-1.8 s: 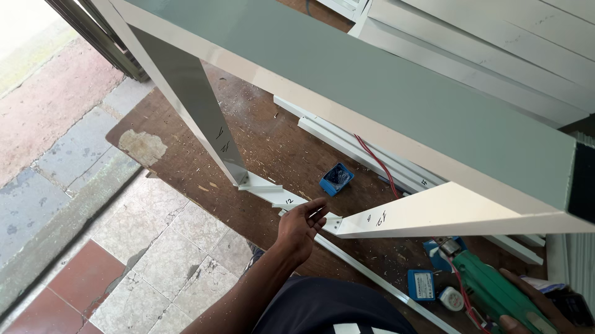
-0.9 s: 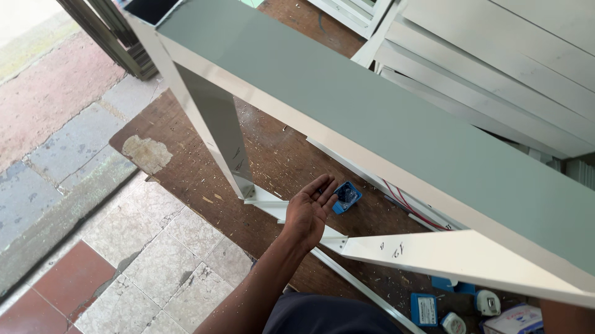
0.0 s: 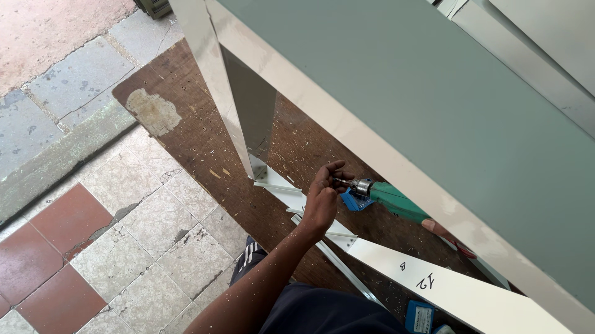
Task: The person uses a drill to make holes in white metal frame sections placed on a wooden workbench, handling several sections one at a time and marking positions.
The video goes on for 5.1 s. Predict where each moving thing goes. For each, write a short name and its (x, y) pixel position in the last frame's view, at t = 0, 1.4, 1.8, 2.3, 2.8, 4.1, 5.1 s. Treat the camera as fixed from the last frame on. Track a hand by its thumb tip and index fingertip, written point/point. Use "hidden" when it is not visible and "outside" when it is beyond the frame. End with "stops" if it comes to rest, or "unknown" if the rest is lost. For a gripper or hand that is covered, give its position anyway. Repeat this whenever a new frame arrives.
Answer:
green electric drill: (398, 201) (412, 210) (410, 211) (404, 208) (378, 190) (358, 182) (333, 178)
small dark screw: (335, 180) (336, 184) (336, 185) (330, 180) (308, 175) (297, 175) (284, 174)
left hand: (335, 196)/(342, 163) (331, 197)/(335, 165) (332, 197)/(336, 166) (323, 196)/(307, 168) (293, 191)/(294, 178) (291, 177)/(293, 176) (290, 178)/(293, 175)
right hand: (432, 215)/(428, 178) (425, 234)/(414, 194) (423, 236)/(412, 195) (417, 234)/(408, 193) (392, 212)/(379, 174) (369, 204)/(357, 169) (338, 195)/(328, 164)

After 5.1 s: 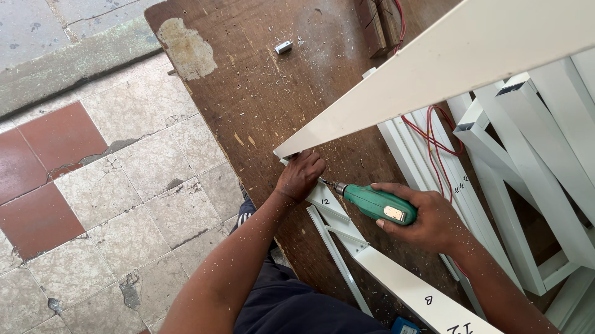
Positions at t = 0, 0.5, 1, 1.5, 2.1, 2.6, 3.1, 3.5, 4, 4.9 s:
green electric drill: (377, 203) (385, 201) (386, 203) (385, 203) (379, 200) (371, 198) (369, 198) (368, 197) (364, 194) (357, 191)
right hand: (378, 225)/(373, 184) (386, 225)/(380, 182) (387, 227)/(382, 186) (386, 227)/(381, 183) (378, 222)/(374, 180) (372, 221)/(365, 180) (369, 219)/(363, 178) (364, 218)/(361, 179) (363, 218)/(358, 177) (358, 215)/(351, 173)

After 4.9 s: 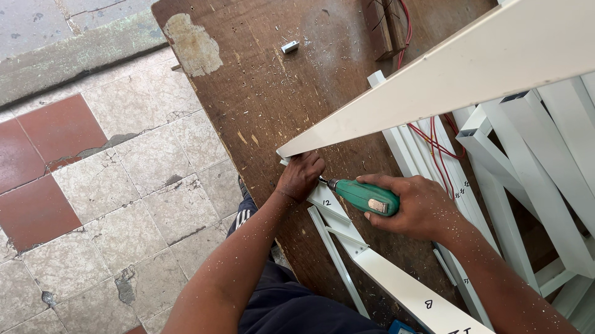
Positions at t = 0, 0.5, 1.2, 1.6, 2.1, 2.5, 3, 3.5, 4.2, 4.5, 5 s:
green electric drill: (364, 197) (356, 193) (356, 191) (355, 191) (353, 192) (350, 189) (349, 189) (348, 188) (350, 187) (350, 188) (348, 192)
right hand: (365, 221)/(358, 179) (361, 216)/(348, 175) (358, 217)/(349, 174) (358, 217)/(350, 176) (354, 217)/(346, 174) (354, 215)/(346, 175) (354, 217)/(344, 172) (355, 218)/(345, 172) (355, 212)/(344, 171) (353, 214)/(345, 172) (353, 218)/(343, 175)

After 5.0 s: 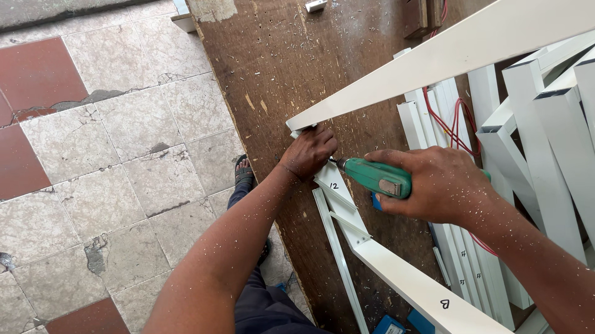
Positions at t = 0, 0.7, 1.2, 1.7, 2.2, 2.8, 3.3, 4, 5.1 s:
green electric drill: (375, 177) (371, 177) (372, 179) (368, 177) (372, 165) (373, 164) (439, 198) (482, 267) (480, 275)
left hand: (326, 148)/(326, 148) (326, 149)/(326, 149) (326, 148)/(325, 148) (325, 147)/(325, 146) (324, 144)/(325, 145) (322, 145)/(323, 145) (322, 150)/(327, 147) (302, 177)/(310, 171) (405, 257)/(419, 231)
right hand: (378, 206)/(369, 159) (380, 209)/(365, 159) (381, 210)/(365, 158) (378, 211)/(360, 158) (376, 191)/(371, 154) (376, 191)/(373, 150) (441, 224)/(448, 181) (483, 288)/(499, 256) (475, 296)/(496, 260)

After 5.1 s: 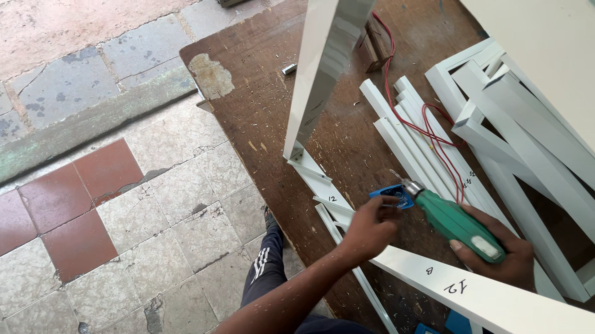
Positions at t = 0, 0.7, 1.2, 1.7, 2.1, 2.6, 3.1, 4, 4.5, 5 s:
green electric drill: (454, 223) (437, 208) (435, 215) (428, 214) (409, 219) (374, 212) (364, 206) (413, 189) (412, 194) (405, 188)
small dark screw: hidden hidden hidden hidden hidden hidden (520, 200) (438, 124) (450, 131) (425, 112)
left hand: (388, 227)/(397, 203) (408, 195)/(405, 181) (407, 204)/(407, 188) (400, 201)/(402, 185) (387, 202)/(392, 184) (375, 204)/(378, 187) (349, 200)/(358, 182) (407, 183)/(420, 167) (407, 186)/(422, 174) (408, 173)/(414, 163)
right hand: (453, 243)/(465, 207) (414, 211)/(421, 208) (413, 220)/(414, 219) (433, 206)/(430, 208) (453, 333)/(453, 326) (401, 174)/(402, 168) (557, 213)/(559, 212) (450, 112)/(442, 110) (463, 123)/(455, 118) (391, 216)/(444, 163)

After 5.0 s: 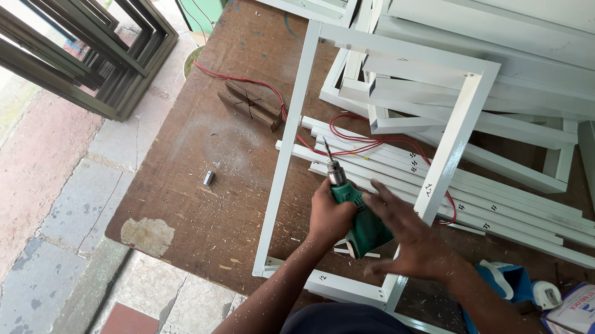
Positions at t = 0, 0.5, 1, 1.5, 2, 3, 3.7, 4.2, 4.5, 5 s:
green electric drill: (358, 215) (389, 192) (398, 206) (363, 233) (305, 256) (296, 250) (301, 248) (292, 249) (295, 252) (293, 258)
white rectangular metal frame: (288, 139) (293, 107) (293, 107) (274, 198) (237, 216) (234, 211) (227, 216) (228, 224) (237, 222) (249, 214)
small dark screw: (325, 142) (368, 97) (370, 109) hidden hidden hidden hidden hidden hidden hidden
left hand: (351, 202)/(349, 187) (295, 101)/(268, 70) (298, 113)/(305, 108) (260, 218)/(265, 178) (227, 242)/(218, 211) (232, 240)/(214, 192) (230, 248)/(208, 191) (224, 263)/(213, 189) (231, 258)/(227, 186) (252, 242)/(229, 174)
right hand: (363, 259)/(366, 190) (369, 220)/(405, 182) (379, 235)/(418, 198) (369, 261)/(363, 210) (310, 277)/(298, 233) (293, 271)/(300, 251) (297, 269)/(305, 242) (289, 270)/(293, 245) (286, 272)/(291, 241) (282, 277)/(288, 246)

